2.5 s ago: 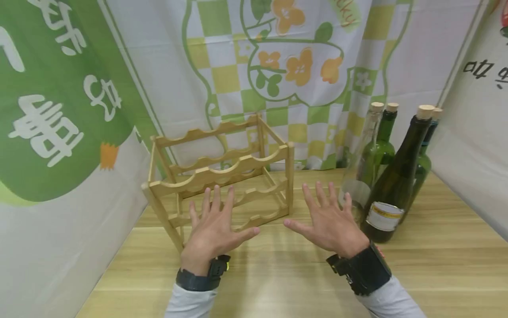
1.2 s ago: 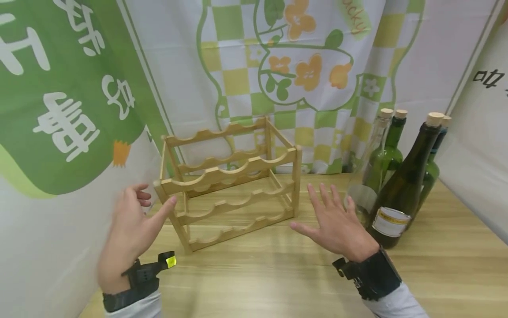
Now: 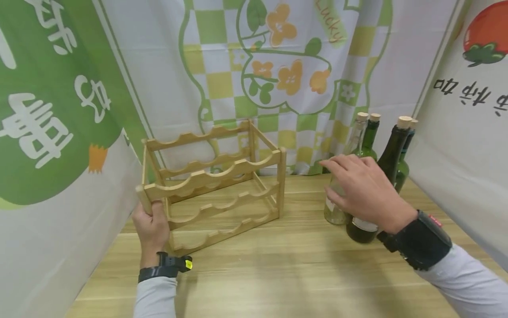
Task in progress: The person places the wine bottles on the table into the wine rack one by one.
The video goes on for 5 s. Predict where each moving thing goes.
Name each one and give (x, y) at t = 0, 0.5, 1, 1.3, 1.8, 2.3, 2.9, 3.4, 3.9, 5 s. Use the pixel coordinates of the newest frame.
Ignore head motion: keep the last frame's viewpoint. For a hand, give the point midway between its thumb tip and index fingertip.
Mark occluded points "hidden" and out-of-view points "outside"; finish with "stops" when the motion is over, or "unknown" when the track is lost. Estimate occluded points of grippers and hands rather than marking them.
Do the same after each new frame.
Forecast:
dark tapered wine bottle with white and gold label: (380, 181) (380, 181) (378, 187) (378, 187) (379, 188) (393, 192) (387, 215) (373, 231) (349, 239) (298, 234)
right hand: (316, 177) (364, 160) (376, 155) (378, 152) (383, 153) (411, 162) (428, 190) (418, 226) (389, 261) (322, 282)

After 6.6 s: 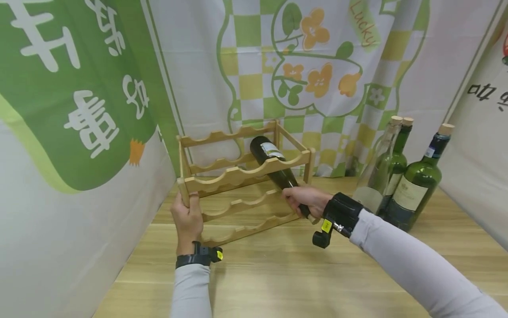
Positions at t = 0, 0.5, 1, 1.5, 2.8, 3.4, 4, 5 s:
right hand: (279, 197) (275, 194) (276, 191) (280, 196) (341, 178) (363, 156) (365, 152) (381, 149)

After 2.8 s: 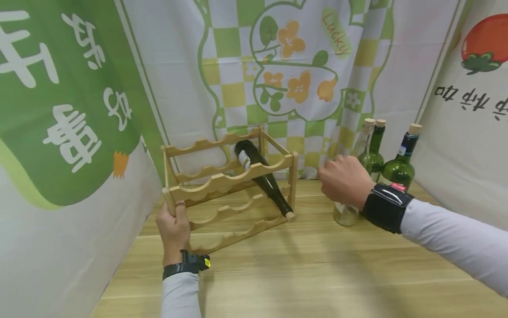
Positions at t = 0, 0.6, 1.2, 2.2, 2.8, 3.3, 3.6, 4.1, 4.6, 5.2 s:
clear glass wine bottle: (354, 173) (354, 173) (353, 178) (357, 179) (360, 187) (365, 201) (363, 217) (352, 241) (338, 253) (319, 252)
right hand: (323, 179) (343, 157) (345, 153) (359, 150) (379, 163) (390, 186) (387, 210) (387, 250) (369, 278) (342, 286)

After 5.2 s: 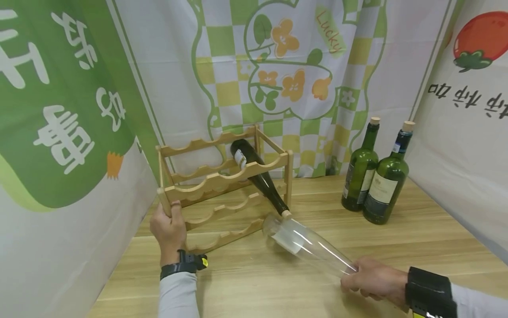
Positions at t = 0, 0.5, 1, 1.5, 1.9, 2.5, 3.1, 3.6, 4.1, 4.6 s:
clear glass wine bottle: (315, 250) (306, 243) (297, 235) (282, 224) (271, 214) (262, 205) (257, 201) stops
right hand: (338, 283) (325, 279) (307, 266) (286, 252) (274, 240) (263, 223) (260, 222) (257, 216) (258, 206) (259, 211)

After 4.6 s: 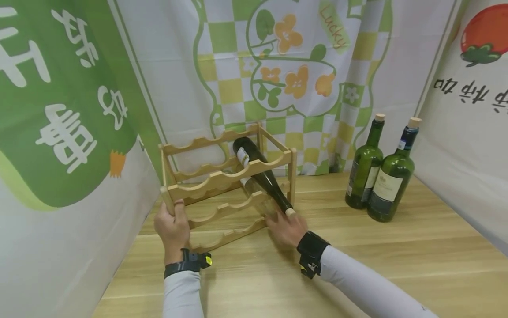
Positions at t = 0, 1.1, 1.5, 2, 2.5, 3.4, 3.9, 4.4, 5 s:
green wine bottle with cream label and blue neck foil: (394, 174) (394, 174) (394, 174) (394, 174) (394, 174) (392, 175) (394, 175) (410, 179) (415, 193)
right hand: (263, 209) (343, 213) (372, 185) (386, 159) (385, 149) (384, 153) (389, 149) (419, 157) (437, 183)

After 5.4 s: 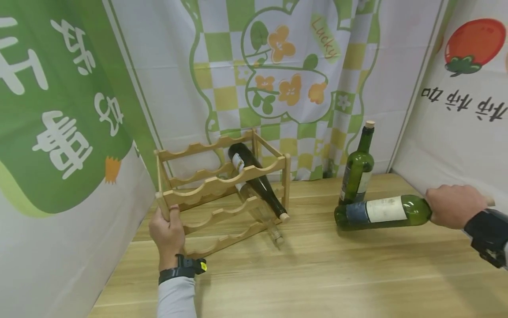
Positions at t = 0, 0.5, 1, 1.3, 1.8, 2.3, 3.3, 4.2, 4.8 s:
green wine bottle with cream label and blue neck foil: (400, 210) (383, 227) (366, 244) (356, 240) (344, 199) (329, 160) (262, 134) (251, 143) (249, 146)
right hand: (424, 210) (399, 251) (371, 275) (355, 270) (338, 224) (321, 186) (264, 160) (255, 165) (253, 167)

